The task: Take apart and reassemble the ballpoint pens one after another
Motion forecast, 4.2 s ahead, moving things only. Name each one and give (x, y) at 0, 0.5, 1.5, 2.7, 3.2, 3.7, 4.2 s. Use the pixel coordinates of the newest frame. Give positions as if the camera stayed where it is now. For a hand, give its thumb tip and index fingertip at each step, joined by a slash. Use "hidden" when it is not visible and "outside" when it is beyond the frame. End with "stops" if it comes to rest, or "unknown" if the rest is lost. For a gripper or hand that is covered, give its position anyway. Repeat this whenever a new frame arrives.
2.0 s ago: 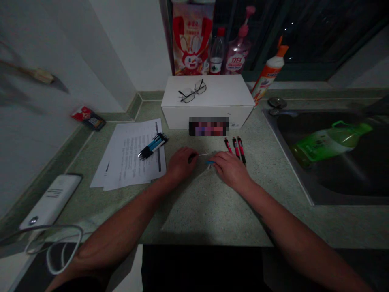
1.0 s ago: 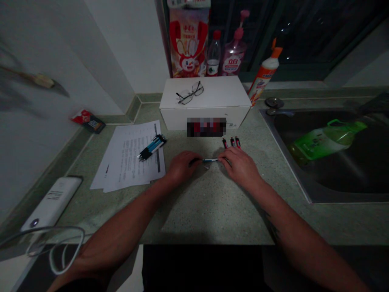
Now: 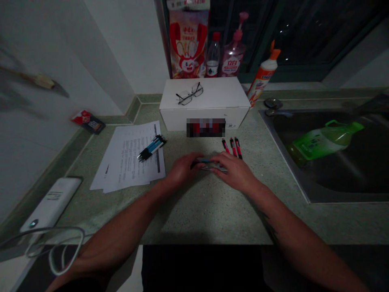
black pen grip section: (197, 164) (207, 160) (206, 160) (208, 162) (193, 178) (199, 170) (205, 160)
left hand: (203, 165)/(203, 157) (200, 160)/(201, 160) (200, 161)/(200, 161) (201, 162)/(202, 163) (196, 158)/(197, 158) (194, 161)/(197, 161) (200, 161)/(202, 160)
right hand: (212, 168)/(209, 164) (216, 159)/(214, 163) (213, 162)/(212, 162) (210, 165)/(207, 162) (201, 178)/(197, 174) (202, 176)/(192, 174) (211, 161)/(211, 158)

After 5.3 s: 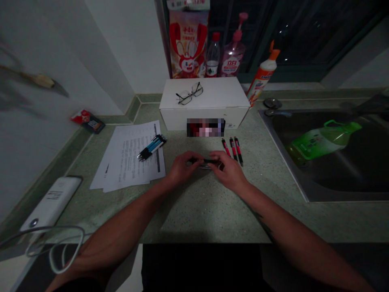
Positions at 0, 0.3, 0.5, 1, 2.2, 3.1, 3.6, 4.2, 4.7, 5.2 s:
black pen grip section: (207, 161) (207, 161) (205, 160) (205, 161) (208, 191) stops
left hand: (201, 162)/(202, 161) (201, 161)/(201, 161) (201, 161)/(201, 161) (201, 161)/(202, 161) (204, 168)/(205, 169) (197, 162)/(200, 163) (197, 166)/(199, 163) (199, 164)/(199, 166) stops
right hand: (209, 163)/(207, 157) (209, 164)/(207, 158) (210, 162)/(208, 159) (209, 163)/(208, 161) (215, 168)/(215, 170) (216, 167)/(216, 169) (217, 169)/(217, 170) (216, 167)/(216, 169) stops

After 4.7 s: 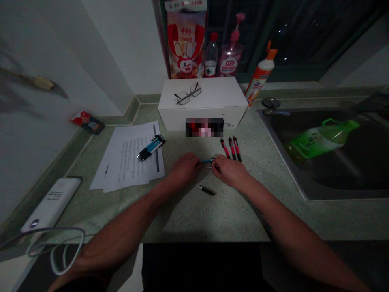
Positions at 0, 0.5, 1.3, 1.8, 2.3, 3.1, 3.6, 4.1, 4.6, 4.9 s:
blue pen barrel: (208, 161) (208, 161) (207, 162) (205, 162) (212, 155) (217, 153) (219, 151) (215, 155) (211, 159) (208, 161)
black pen grip section: (207, 191) (207, 191) (207, 191) (207, 191) (207, 191) (207, 191) (210, 193) (190, 155) (191, 156) (196, 160)
thin pen refill: (208, 168) (207, 167) (208, 169) (208, 169) (210, 169) (203, 153) (212, 147) (208, 150) (204, 154) hidden
left hand: (199, 165)/(200, 167) (197, 165)/(199, 167) (198, 167)/(202, 163) (197, 163)/(201, 161) (201, 168)/(202, 168) (191, 155)/(193, 157) (213, 190)/(210, 181) (195, 156)/(196, 155) (195, 157)/(199, 155) (200, 161)/(203, 159)
right hand: (214, 167)/(214, 168) (214, 166)/(215, 168) (212, 163)/(209, 160) (210, 164)/(208, 162) (212, 159)/(208, 153) (219, 155)/(213, 152) (223, 155)/(212, 147) (222, 157)/(210, 149) (221, 160)/(208, 153) (211, 163)/(203, 158)

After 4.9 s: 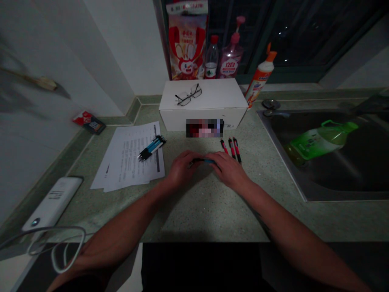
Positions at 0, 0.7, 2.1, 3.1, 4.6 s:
blue pen barrel: (208, 161) (207, 162) (210, 160) (209, 160) (227, 145)
black pen grip section: (196, 161) (195, 162) (198, 158) (196, 158) (228, 165)
left hand: (200, 161)/(203, 159) (200, 160)/(200, 162) (197, 157)/(196, 154) (196, 158)/(197, 157) (203, 165)/(202, 161)
right hand: (211, 163)/(203, 158) (208, 162)/(204, 162) (209, 160)/(204, 159) (209, 161)/(204, 161) (225, 146)/(226, 136)

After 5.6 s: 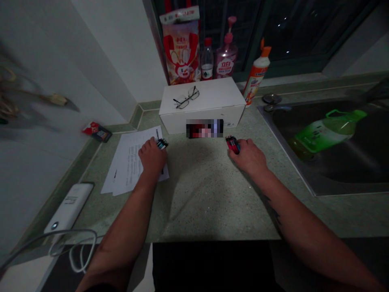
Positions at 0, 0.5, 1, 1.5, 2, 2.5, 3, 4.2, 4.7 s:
bunch of blue pens: (159, 147) (166, 148) (173, 150) (172, 150) (168, 156) stops
blue pen barrel: hidden hidden hidden hidden (207, 158) (206, 157) (207, 159) (211, 161) (215, 153)
left hand: (162, 148)/(154, 138) (167, 150)/(163, 145) (174, 153)/(172, 148) (172, 154)/(171, 148) (199, 160)/(202, 156) (195, 156)/(196, 164) (197, 158)/(198, 158) (200, 160)/(199, 164) (192, 157)/(195, 156)
right hand: (231, 149)/(237, 145) (231, 149)/(236, 145) (231, 150)/(236, 145) (230, 149)/(237, 145) (208, 161)/(206, 152) (212, 159)/(209, 156) (210, 160)/(209, 162) (208, 162)/(206, 161) (218, 156)/(213, 154)

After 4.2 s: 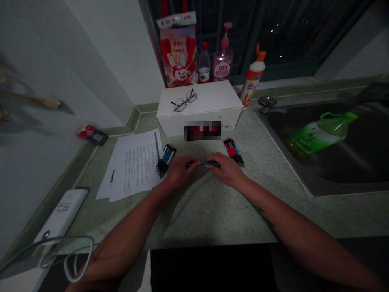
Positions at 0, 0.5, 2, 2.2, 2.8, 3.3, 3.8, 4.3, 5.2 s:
blue pen barrel: (210, 164) (213, 157) (202, 166) stops
black pen grip section: (192, 164) (187, 159) (191, 161) (191, 161) (194, 166) (195, 166) (200, 164) (205, 161) (206, 163)
thin pen refill: hidden (198, 155) (207, 157) (208, 158) (207, 171) stops
left hand: (199, 163)/(197, 167) (190, 160)/(193, 158) (194, 162)/(197, 157) (195, 162)/(197, 159) (197, 166)/(200, 165) (200, 167)/(201, 158) (204, 168)/(205, 162) (196, 161)/(197, 162) (197, 164)/(198, 165)
right hand: (207, 165)/(204, 164) (216, 158)/(211, 157) (216, 156)/(213, 157) (216, 157)/(213, 158) (215, 170)/(213, 170) (207, 170)/(203, 167) (207, 166)/(205, 167) (207, 163)/(208, 161) (206, 166)/(202, 162)

